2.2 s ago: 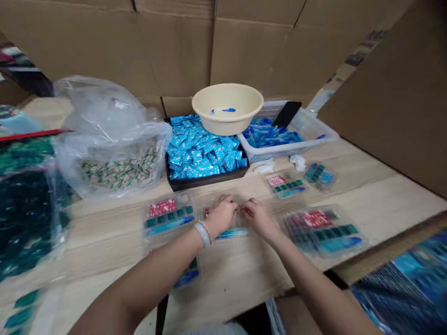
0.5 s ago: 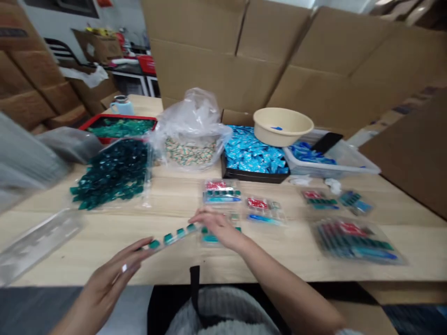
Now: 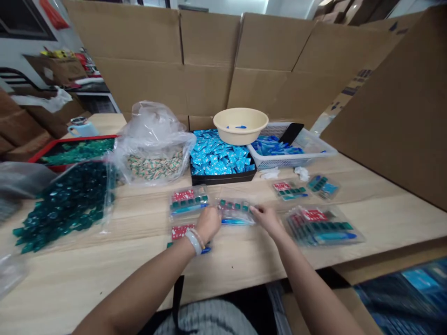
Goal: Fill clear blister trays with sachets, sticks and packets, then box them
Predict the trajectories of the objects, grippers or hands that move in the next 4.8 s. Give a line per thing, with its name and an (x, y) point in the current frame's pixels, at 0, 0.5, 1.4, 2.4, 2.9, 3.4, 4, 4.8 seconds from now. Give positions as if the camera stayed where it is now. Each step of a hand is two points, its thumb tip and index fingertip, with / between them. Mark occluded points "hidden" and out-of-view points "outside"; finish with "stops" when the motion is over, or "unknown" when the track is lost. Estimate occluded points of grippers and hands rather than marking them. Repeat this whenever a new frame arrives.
clear blister insert with five green packets: (234, 207) (240, 210) (239, 223) (243, 208) (187, 194) (187, 201) hidden hidden
blister tray with red sachet and blue stick: (235, 217) (235, 217) (239, 221) (238, 206) (187, 192) (188, 199) hidden hidden
filled blister tray: (183, 237) (183, 237) (183, 237) (183, 237) (183, 237) (183, 237) (185, 211) (186, 198)
right hand: (251, 206)/(256, 212) (255, 206)/(258, 210) (257, 219)/(253, 218) (260, 189)/(259, 194) (193, 185)/(197, 187) (205, 192)/(205, 196) (207, 201)/(209, 196) (252, 211)/(250, 213)

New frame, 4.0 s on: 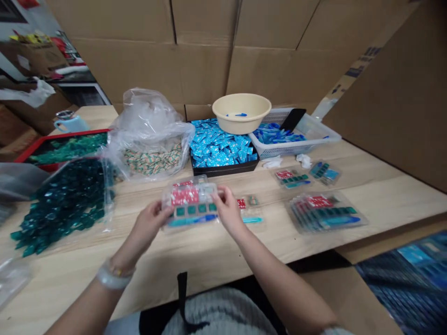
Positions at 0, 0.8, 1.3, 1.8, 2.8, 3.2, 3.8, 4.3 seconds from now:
filled blister tray: (191, 206) (190, 195) stops
second blister tray with red sachet and blue stick: (248, 210) (245, 215) (246, 217) (247, 218) (244, 219) (235, 213) stops
small stack of empty clear blister inserts: (12, 281) (12, 281) (12, 281) (12, 281) (12, 281) outside (94, 270) (95, 271)
left hand: (176, 208)/(175, 204) (254, 233)/(256, 216) (252, 232)/(255, 216) (252, 234)/(255, 217) (216, 232)/(219, 218) (8, 311)/(13, 312) (109, 279)/(107, 270) (105, 279)/(107, 268)
right hand: (212, 195)/(214, 189) (257, 201)/(254, 204) (259, 205)/(259, 207) (259, 205)/(258, 209) (259, 206)/(259, 207) (166, 171)/(160, 172) (176, 215)/(175, 203) (143, 245)/(140, 236)

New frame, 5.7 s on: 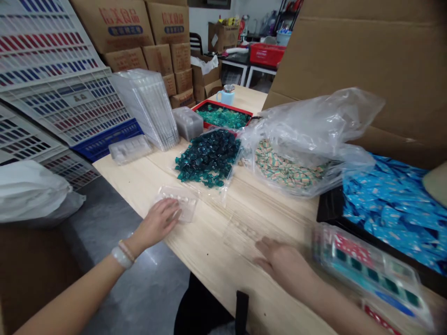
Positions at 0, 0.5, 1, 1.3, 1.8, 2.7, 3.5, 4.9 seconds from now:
small stack of empty clear blister inserts: (175, 204) (167, 195) stops
clear blister insert: (250, 242) (230, 241) stops
small dark green packet: hidden (219, 181) (231, 221) (224, 220) (220, 222) hidden (214, 227) (214, 227)
small dark green packet: hidden hidden hidden hidden hidden (201, 204) (216, 186) (224, 213)
left hand: (177, 218)/(183, 210) (218, 185)/(219, 181) (217, 189)/(220, 185) (214, 182)/(213, 175) (212, 179)/(210, 175) (200, 209)/(199, 202) (212, 186)/(213, 180) (223, 217)/(226, 223)
right hand: (257, 254)/(258, 256) (224, 185)/(220, 179) (232, 222)/(227, 220) (227, 223)/(222, 222) (223, 223)/(216, 222) (209, 229)/(206, 229) (220, 186)/(213, 184) (225, 216)/(224, 214)

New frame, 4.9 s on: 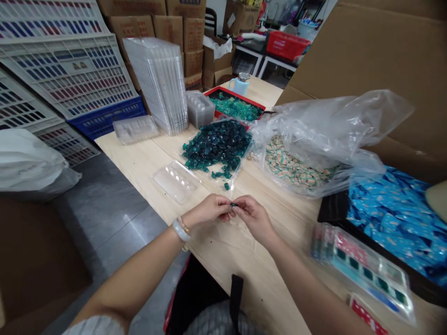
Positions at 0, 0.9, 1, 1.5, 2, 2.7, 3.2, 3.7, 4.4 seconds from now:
small dark green packet: (233, 205) (227, 219) stops
small dark green packet: hidden (227, 187) (226, 185) (238, 196) (237, 222) stops
small dark green packet: hidden hidden hidden hidden hidden (228, 174) (239, 179) (244, 189) (238, 188)
small dark green packet: hidden hidden hidden hidden hidden (215, 173) (227, 178) (240, 196) hidden
left hand: (233, 208)/(234, 214) (224, 187)/(228, 186) (224, 186)/(230, 183) (235, 192)/(240, 192) (223, 164)/(224, 162) (217, 176)/(217, 174) (227, 176)/(229, 175) (246, 179)/(248, 182) (246, 182)/(242, 183)
right hand: (235, 208)/(234, 206) (235, 191)/(226, 186) (233, 190)/(228, 183) (241, 196)/(243, 194) (238, 222)/(233, 223) (226, 177)/(227, 178) (241, 179)/(239, 185) (250, 188)/(247, 189) (240, 188)/(240, 191)

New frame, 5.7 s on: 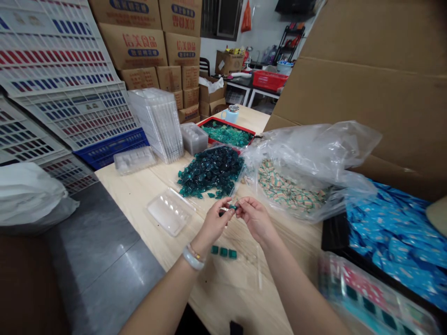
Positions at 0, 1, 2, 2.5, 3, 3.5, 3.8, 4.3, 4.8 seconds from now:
small dark green packet: (233, 207) (230, 220) (231, 217) (231, 221) (230, 232) (226, 224) (215, 219) (213, 208) (220, 211)
left hand: (233, 209)/(233, 201) (238, 227)/(230, 219) (235, 222)/(232, 225) (239, 220)/(232, 227) (245, 227)/(234, 241) (232, 219)/(224, 228) (216, 202)/(211, 212) (211, 183)/(211, 196) (211, 192)/(213, 201)
right hand: (240, 200)/(242, 205) (235, 224)/(239, 226) (241, 217)/(240, 219) (239, 223)/(237, 226) (243, 226)/(236, 229) (252, 178)/(250, 176) (251, 118)/(251, 121) (247, 133)/(245, 132) (223, 169)/(223, 176)

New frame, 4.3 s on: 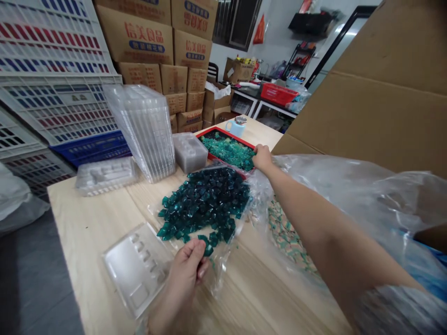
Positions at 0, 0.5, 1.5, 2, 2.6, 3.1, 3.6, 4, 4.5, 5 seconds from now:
small dark green packet: (204, 242) (212, 248) (225, 299) stops
small dark green packet: hidden (197, 279) outside outside outside outside outside stops
left hand: (204, 238)/(201, 255) (201, 260)/(202, 273) outside outside outside outside unknown
right hand: (257, 154)/(254, 152) (224, 217)/(222, 225) outside outside outside outside unknown

